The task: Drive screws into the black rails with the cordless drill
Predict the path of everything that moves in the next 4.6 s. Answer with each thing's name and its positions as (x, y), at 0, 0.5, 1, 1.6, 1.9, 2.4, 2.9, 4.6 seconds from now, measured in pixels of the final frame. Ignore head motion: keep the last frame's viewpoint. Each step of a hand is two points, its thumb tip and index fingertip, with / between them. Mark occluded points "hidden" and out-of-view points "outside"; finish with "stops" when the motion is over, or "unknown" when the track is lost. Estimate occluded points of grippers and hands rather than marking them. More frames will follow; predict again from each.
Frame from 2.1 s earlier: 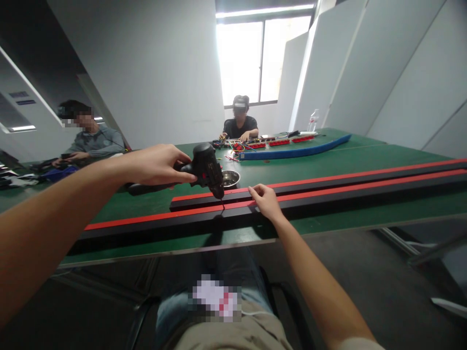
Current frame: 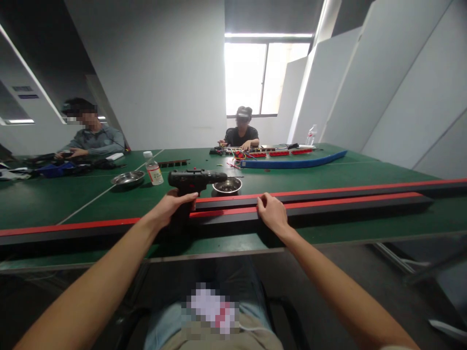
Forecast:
black cordless drill: (188, 185) (188, 190) (186, 190) (185, 190) (187, 193) (192, 194) (192, 196) (211, 169)
small screw: hidden hidden hidden hidden (238, 192) (249, 190) (248, 191) (224, 214)
left hand: (196, 195)/(194, 201) (195, 199)/(195, 204) (193, 197)/(195, 202) (193, 198)/(194, 200) (195, 202)/(196, 208) (198, 205)/(197, 211) (198, 207)/(197, 213) (204, 188)/(199, 168)
right hand: (259, 198)/(260, 201) (227, 183)/(231, 184) unknown

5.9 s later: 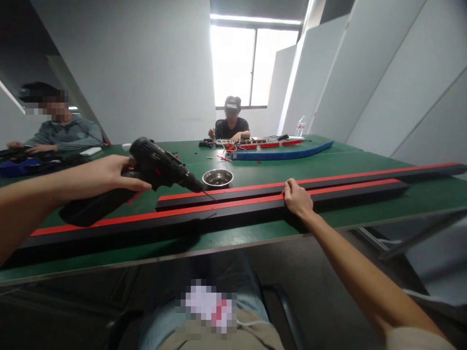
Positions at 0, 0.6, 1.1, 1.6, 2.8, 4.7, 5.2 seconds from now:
black cordless drill: hidden (172, 185) (170, 186) (169, 186) (176, 189) (158, 181) (182, 169)
black rail with red stripe: (204, 215) (187, 219) (193, 218) stops
small screw: hidden hidden hidden hidden (245, 185) (215, 208) (215, 209)
right hand: (285, 186)/(283, 190) (237, 189)/(239, 191) (214, 182)/(216, 179) (214, 182)/(215, 180) (245, 186)/(247, 191) (241, 186)/(242, 190) (239, 193)/(241, 191)

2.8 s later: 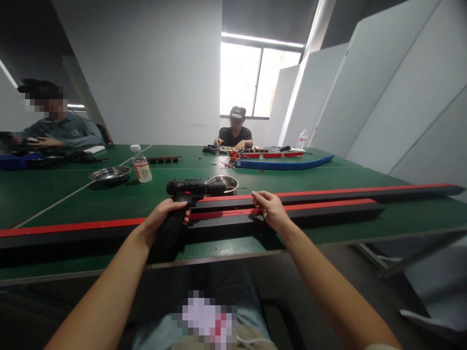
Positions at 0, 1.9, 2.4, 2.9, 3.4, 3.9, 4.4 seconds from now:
black cordless drill: (185, 193) (169, 184) (194, 174) (220, 163) (213, 165) (167, 172) (206, 186)
black rail with red stripe: (196, 224) (196, 224) (196, 224) (196, 224) (196, 224) (198, 223) (180, 229)
small screw: (252, 193) (223, 215) (224, 216) (225, 217) hidden hidden hidden
left hand: (189, 205)/(189, 205) (163, 198)/(164, 183) unknown
right hand: (253, 193)/(254, 199) (249, 193)/(249, 198) (247, 200)/(248, 199) (250, 196)/(248, 202) (292, 197)/(293, 201) (293, 196)/(293, 198) (261, 201)/(263, 204)

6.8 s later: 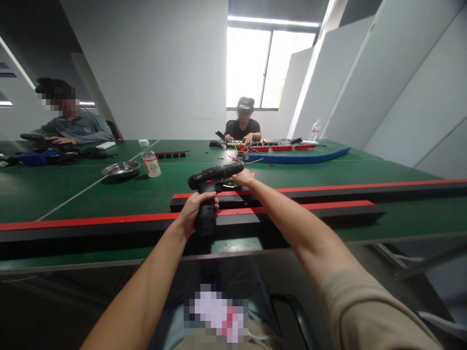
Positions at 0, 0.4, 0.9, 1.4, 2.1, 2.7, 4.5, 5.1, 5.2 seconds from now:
black cordless drill: (209, 183) (211, 183) (217, 184) (220, 188) (221, 189) (221, 190) (231, 158) (238, 159) (237, 158)
small screw: hidden (251, 195) (265, 195) (282, 182) (280, 187) (279, 186) (240, 212) stops
left hand: (217, 194)/(215, 196) (218, 196)/(216, 199) (222, 200)/(219, 203) (224, 203)/(220, 206) (225, 206)/(223, 209) (226, 206)/(222, 207) (220, 170)/(215, 157) (230, 167)/(222, 157) (224, 169)/(219, 157)

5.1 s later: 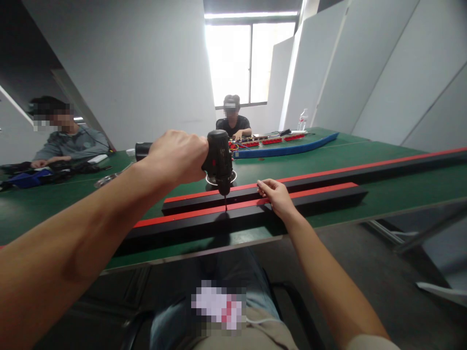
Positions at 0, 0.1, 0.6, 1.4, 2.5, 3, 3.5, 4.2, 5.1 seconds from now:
black cordless drill: (217, 157) (216, 157) (195, 168) (198, 180) (189, 184) (189, 184) (201, 186) (205, 189) (175, 173)
black rail with red stripe: (182, 224) (182, 224) (181, 224) (161, 226) stops
small screw: hidden hidden hidden hidden hidden hidden (258, 182) (263, 181) (227, 204)
left hand: (210, 167)/(202, 158) (205, 169)/(199, 157) (180, 191)/(181, 181) (206, 193)/(206, 199) (197, 192)/(196, 196) (197, 193)/(198, 196) (207, 199)/(206, 204) (209, 203)/(208, 207) (175, 192)/(174, 188)
right hand: (257, 182)/(259, 188) (256, 183)/(258, 188) (294, 184)/(294, 188) (253, 194)/(255, 195) unknown

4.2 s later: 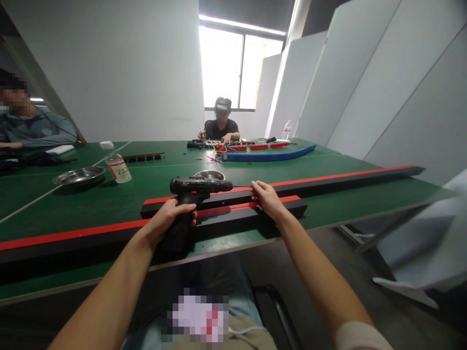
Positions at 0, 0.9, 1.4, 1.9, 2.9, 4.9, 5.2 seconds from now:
black cordless drill: (192, 192) (160, 172) (184, 165) (207, 158) hidden (172, 185) (177, 187)
black rail with red stripe: (135, 233) (135, 233) (135, 233) (135, 233) (147, 231) (110, 238) (110, 238)
small screw: (252, 186) (216, 208) (216, 210) (215, 213) hidden hidden hidden
left hand: (197, 206)/(194, 210) (159, 194)/(158, 189) unknown
right hand: (253, 182)/(254, 192) (246, 187)/(247, 192) (245, 188)/(246, 194) (248, 186)/(250, 193) (288, 189)/(287, 193) (205, 178)/(209, 179) (224, 191)/(226, 194)

